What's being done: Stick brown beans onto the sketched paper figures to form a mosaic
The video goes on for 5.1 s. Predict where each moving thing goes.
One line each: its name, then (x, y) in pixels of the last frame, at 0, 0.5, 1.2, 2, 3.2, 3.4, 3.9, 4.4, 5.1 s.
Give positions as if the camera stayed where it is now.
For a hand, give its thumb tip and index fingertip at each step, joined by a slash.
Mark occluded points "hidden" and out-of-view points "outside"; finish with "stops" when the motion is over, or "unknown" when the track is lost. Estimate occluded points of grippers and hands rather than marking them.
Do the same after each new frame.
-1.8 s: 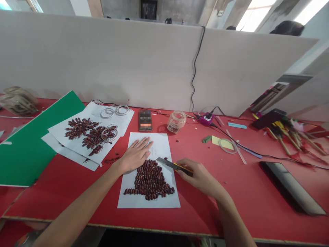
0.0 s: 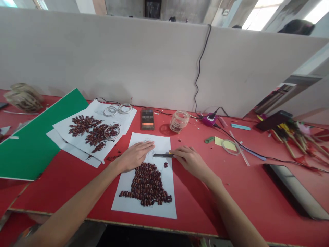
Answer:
yellow and black utility knife: (171, 156) (168, 154) (168, 154) (168, 155) (168, 154) (168, 156) (174, 150) (176, 149) (187, 148)
paper with sketched figure and bean skirt: (146, 174) (141, 177) (142, 178) (142, 178) (142, 178) (142, 178) (142, 178) (150, 176) (158, 160)
left hand: (145, 154)/(156, 147) (144, 154)/(157, 149) (149, 155)/(157, 149) (149, 155)/(157, 149) (151, 158)/(156, 149) (150, 159)/(156, 149) (134, 156)/(133, 150) (160, 201)/(155, 169) (150, 167)/(156, 152)
right hand: (176, 155)/(169, 153) (174, 152)/(166, 152) (172, 148)/(164, 151) (177, 152)/(166, 153) (178, 154)/(169, 155) (176, 154)/(167, 155) (182, 151)/(174, 149) (184, 149)/(177, 147) (192, 149)/(188, 148)

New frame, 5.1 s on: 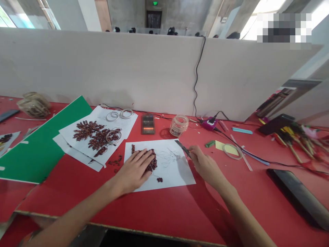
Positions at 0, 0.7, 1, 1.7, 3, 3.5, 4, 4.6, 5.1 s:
yellow and black utility knife: (187, 152) (176, 175) stops
paper with sketched figure and bean skirt: (158, 164) (151, 163) stops
left hand: (150, 171)/(156, 156) (150, 170)/(156, 166) stops
right hand: (192, 153)/(188, 152) (177, 178)/(175, 173) (178, 177)/(174, 172) (178, 177)/(171, 173) stops

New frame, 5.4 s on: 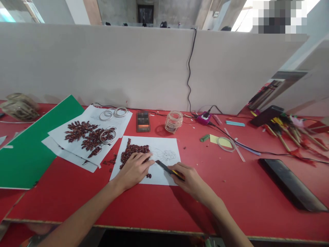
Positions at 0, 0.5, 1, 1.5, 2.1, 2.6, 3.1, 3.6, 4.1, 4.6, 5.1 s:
yellow and black utility knife: (172, 172) (172, 171) (172, 171) (172, 171) (172, 171) (172, 171) (172, 171) (172, 171) (174, 168) (178, 168) (177, 167)
left hand: (147, 165)/(154, 163) (154, 159)/(154, 162) (155, 161)/(153, 162) (154, 160)/(153, 161) (141, 165)/(142, 169) (154, 160)/(153, 162) (154, 161)/(154, 161) (128, 176)/(127, 181) (140, 141)/(142, 139) (128, 179)/(134, 165) (136, 167)/(142, 148)
right hand: (173, 173)/(167, 172) (174, 174)/(168, 172) (174, 174)/(168, 173) (175, 174)/(169, 174) (173, 174)/(169, 174) (174, 174)/(169, 174) (174, 174)/(168, 173) (173, 173)/(168, 173) (176, 171)/(170, 167) (179, 170)/(174, 166) (179, 169)/(175, 164)

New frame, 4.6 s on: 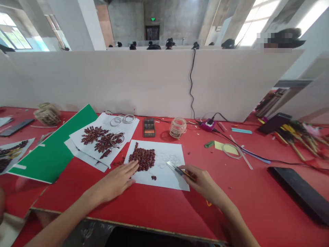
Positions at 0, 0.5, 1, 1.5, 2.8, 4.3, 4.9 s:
yellow and black utility knife: (182, 172) (181, 171) (187, 163) (182, 165) (176, 166) stops
paper with sketched figure and bean skirt: (155, 163) (154, 163) (156, 172) (147, 175) (155, 168) stops
left hand: (135, 179)/(140, 167) (142, 169)/(148, 152) (156, 176)/(157, 159) (148, 181)/(152, 161) (147, 187)/(142, 166) (135, 164)/(132, 148) (128, 176)/(133, 170)
right hand: (183, 174)/(178, 170) (183, 172)/(179, 168) (188, 164)/(186, 158) (184, 168)/(180, 160) (178, 169)/(173, 163) stops

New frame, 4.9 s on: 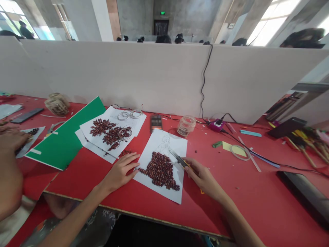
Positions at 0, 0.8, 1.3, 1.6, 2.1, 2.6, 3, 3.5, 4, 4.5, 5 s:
yellow and black utility knife: (183, 163) (191, 157) (186, 154) (183, 151) (186, 159) (184, 162) (179, 164) (179, 163) (179, 163) (178, 162) (179, 160)
left hand: (136, 169)/(141, 164) (167, 173)/(169, 156) (164, 171)/(165, 156) (162, 166)/(164, 158) (162, 166)/(163, 157) (157, 167)/(162, 164) stops
right hand: (185, 166)/(181, 160) (192, 158)/(189, 152) (188, 156)/(183, 152) (184, 154)/(180, 149) (187, 160)/(183, 155) (190, 163)/(182, 159) (186, 164)/(176, 162) (186, 163)/(176, 161) (185, 164)/(176, 160) (182, 161)/(178, 160) (180, 156)/(183, 158)

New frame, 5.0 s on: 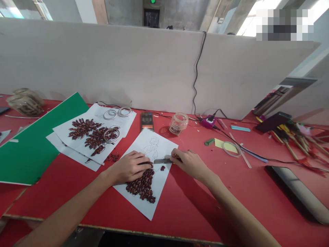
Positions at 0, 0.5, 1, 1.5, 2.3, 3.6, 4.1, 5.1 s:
right hand: (172, 156)/(175, 158) (175, 157)/(173, 158) (174, 158)/(172, 159) (174, 159)/(172, 160) (174, 158)/(172, 160) (175, 162)/(174, 163) (176, 163)/(169, 160) (175, 164)/(168, 161)

